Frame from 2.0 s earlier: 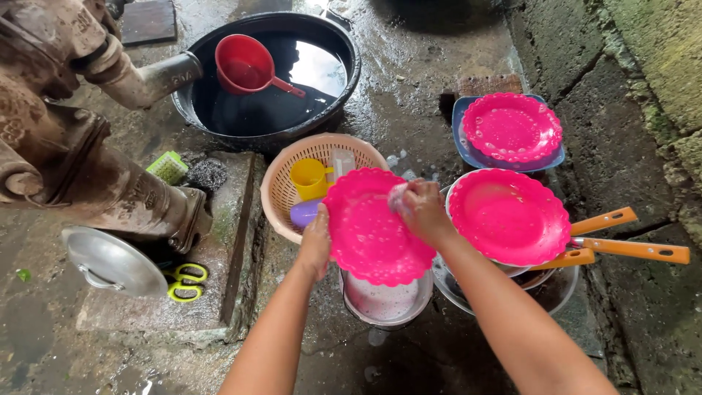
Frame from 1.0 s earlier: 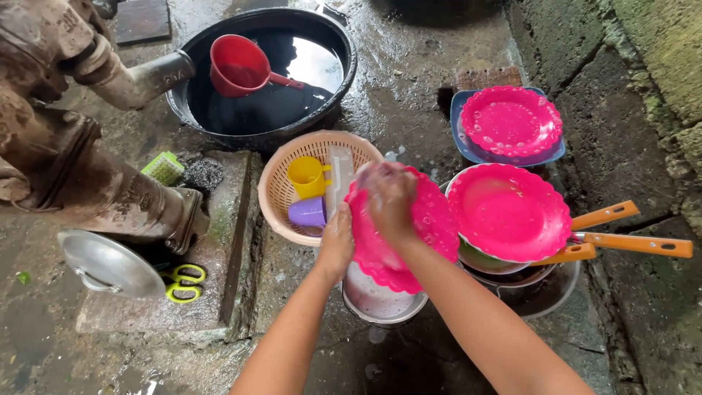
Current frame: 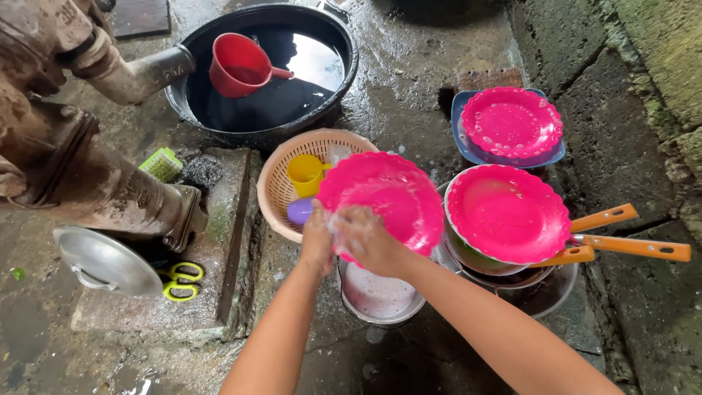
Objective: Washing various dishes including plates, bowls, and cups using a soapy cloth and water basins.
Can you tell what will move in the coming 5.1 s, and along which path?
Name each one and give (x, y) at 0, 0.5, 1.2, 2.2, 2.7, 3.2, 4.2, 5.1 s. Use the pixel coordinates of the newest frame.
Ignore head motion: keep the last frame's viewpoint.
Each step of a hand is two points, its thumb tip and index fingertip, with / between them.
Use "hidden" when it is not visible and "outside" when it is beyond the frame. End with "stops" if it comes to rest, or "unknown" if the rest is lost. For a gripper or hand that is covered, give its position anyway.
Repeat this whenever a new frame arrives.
pink scalloped plastic plate: (381, 208) (371, 211) (338, 226) (337, 204) (387, 236) (394, 220) (383, 213) (395, 185)
soapy pink-purple cloth: (341, 228) (348, 233) (392, 206) (382, 217) (384, 184) (428, 183) (391, 196) (385, 286)
left hand: (318, 199)/(340, 200) (317, 192)/(335, 196) (289, 200)/(293, 213) (311, 179)/(320, 177) (369, 186)/(377, 192) (363, 185)/(379, 186) (373, 179)/(380, 179) (391, 224)/(406, 219)
right hand: (345, 240)/(333, 225) (349, 250)/(338, 221) (385, 204)/(386, 222) (379, 239)/(367, 210) (381, 183)/(382, 171) (430, 178)/(427, 155) (389, 195)/(393, 173) (441, 171)/(438, 175)

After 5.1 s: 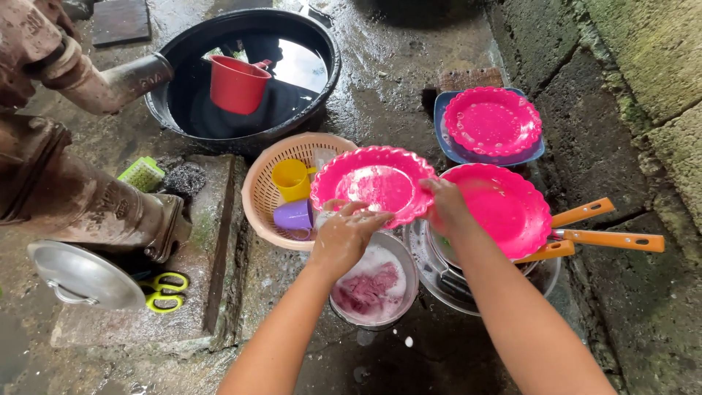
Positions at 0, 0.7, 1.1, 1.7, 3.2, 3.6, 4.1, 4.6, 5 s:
pink scalloped plastic plate: (373, 187) (500, 150) (488, 118) stops
pink scalloped plastic plate: (497, 211) (497, 211) (488, 212) (532, 183) (306, 195) (374, 207) (377, 218) (379, 226) (339, 197)
soapy pink-purple cloth: (367, 289) (367, 289) (367, 289) (367, 289) (374, 268) (356, 207) (361, 211) (359, 190) (366, 199)
left hand: (372, 225)/(387, 220) (326, 233)/(330, 214) (331, 236)/(335, 219) (338, 227)/(343, 217) (278, 195)/(275, 193) (326, 197)/(330, 196) (330, 204)/(337, 202) (330, 203)/(339, 201) (296, 198)/(303, 193)
right hand: (421, 171)/(419, 174) (519, 168)/(529, 172) (512, 183)/(522, 170) (587, 168)/(593, 156) (383, 282)/(367, 263) (354, 217)/(361, 194) (355, 210)/(354, 191) (351, 198)/(354, 186) (354, 214)/(361, 186)

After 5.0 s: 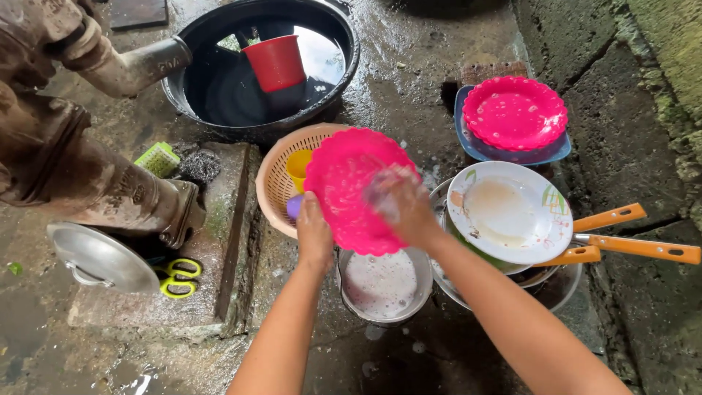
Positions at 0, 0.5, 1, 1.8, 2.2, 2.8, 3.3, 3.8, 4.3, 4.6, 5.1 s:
pink scalloped plastic plate: (362, 191) (363, 187) (364, 189) (379, 210) (386, 219) (380, 190) (368, 204) (353, 205) (354, 177) (326, 189) (329, 201)
soapy pink-purple cloth: (384, 194) (378, 193) (361, 211) (392, 203) (393, 204) (369, 184) (346, 230) (390, 211) (417, 189) (389, 258) (383, 276)
left hand: (314, 190)/(321, 185) (312, 188)/(323, 182) (305, 189)/(318, 185) (330, 201)/(341, 198) (337, 200)/(348, 199) (324, 191)/(330, 190) (316, 201)/(328, 197) (310, 192)/(321, 191) (309, 172)/(305, 183) (292, 179)/(293, 184) (308, 187)/(299, 179)
right hand: (370, 209)/(379, 181) (367, 214)/(359, 195) (362, 229)/(347, 209) (392, 193)/(401, 195) (384, 202)/(391, 189) (368, 172)/(363, 151) (347, 248)/(344, 240) (380, 228)/(378, 218) (379, 193)/(386, 181) (387, 236)/(385, 243) (397, 282)/(390, 272)

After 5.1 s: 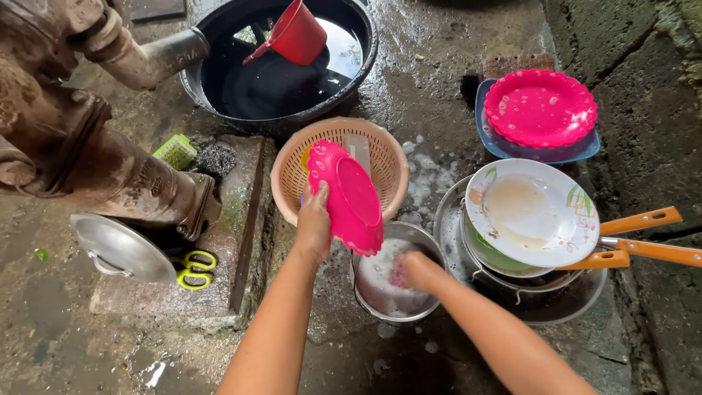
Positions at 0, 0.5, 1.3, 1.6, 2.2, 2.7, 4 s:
pink scalloped plastic plate: (346, 197) (402, 195) (413, 182) (403, 184) (413, 217) (386, 158) (348, 202)
soapy pink-purple cloth: (398, 274) (400, 167) (453, 180) (401, 184) (410, 195) (392, 205) (393, 261)
left hand: (325, 183)/(315, 174) (379, 179)/(393, 170) (388, 160)/(405, 153) (396, 156)/(404, 153) (406, 174)/(409, 172) (349, 151)/(364, 146) (326, 205)/(316, 208)
right hand: (411, 280)/(404, 270) (397, 183)/(387, 168) (459, 152)/(448, 147) (403, 179)/(407, 143) (415, 155)/(408, 127) (394, 195)/(391, 166) (396, 235)/(394, 249)

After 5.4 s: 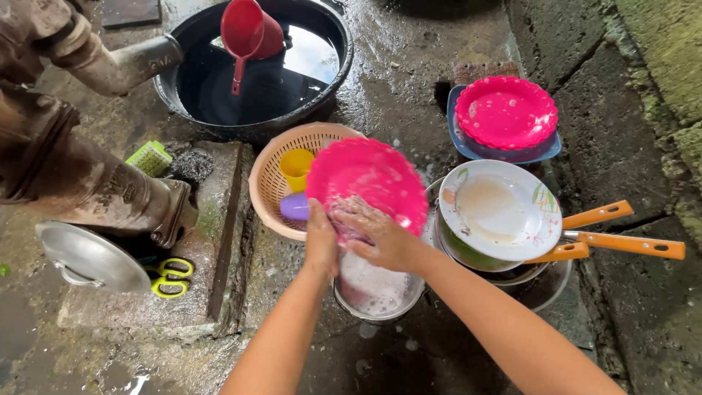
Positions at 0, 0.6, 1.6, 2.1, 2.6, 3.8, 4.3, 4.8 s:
pink scalloped plastic plate: (367, 193) (359, 204) (356, 182) (362, 200) (372, 207) (519, 118) (509, 102) (509, 102)
white floral plate: (500, 210) (500, 210) (500, 210) (500, 210) (500, 210) (500, 210) (501, 206) (501, 189)
soapy pink-purple cloth: (349, 218) (352, 217) (420, 165) (393, 189) (394, 219) (388, 246) stops
left hand: (317, 198)/(331, 201) (313, 193)/(320, 196) (291, 176)/(310, 177) (328, 177)/(348, 189) (376, 198)/(366, 198) (389, 203)/(389, 197) (391, 205)/(393, 199) (433, 200)/(418, 200)
right hand: (349, 239)/(338, 212) (361, 234)/(350, 210) (409, 167)/(410, 150) (389, 180)/(388, 157) (391, 185)/(391, 189) (526, 155)/(533, 156) (530, 193)/(546, 182) (546, 184)/(551, 177)

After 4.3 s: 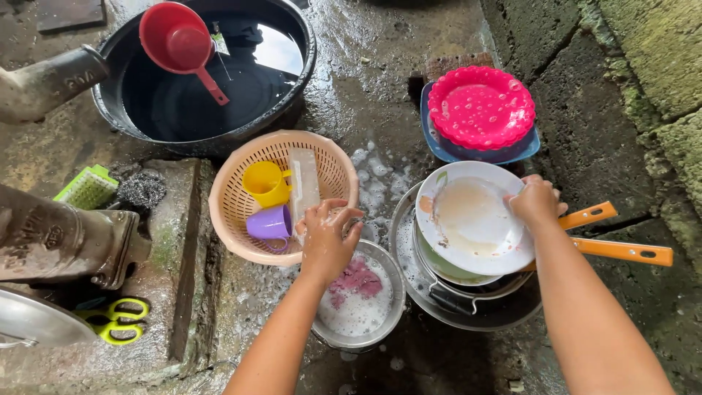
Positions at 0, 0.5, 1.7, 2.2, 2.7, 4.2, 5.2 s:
white floral plate: (477, 217) (476, 203) (567, 232) (524, 198) (298, 194) (333, 248) (353, 253)
soapy pink-purple cloth: (355, 280) (355, 280) (355, 280) (355, 280) (327, 285) (300, 235) (354, 197)
left hand: (358, 226)/(360, 218) (403, 219)/(389, 215) (446, 223)/(445, 221) (421, 215)/(417, 218) (273, 206)/(274, 210) (292, 217)/(322, 224) (314, 221)/(331, 223)
right hand: (509, 194)/(525, 181) (525, 186)/(529, 178) (591, 182)/(587, 171) (545, 140)/(544, 124) (346, 309)/(331, 272) (310, 248)/(307, 218) (348, 200)/(359, 165)

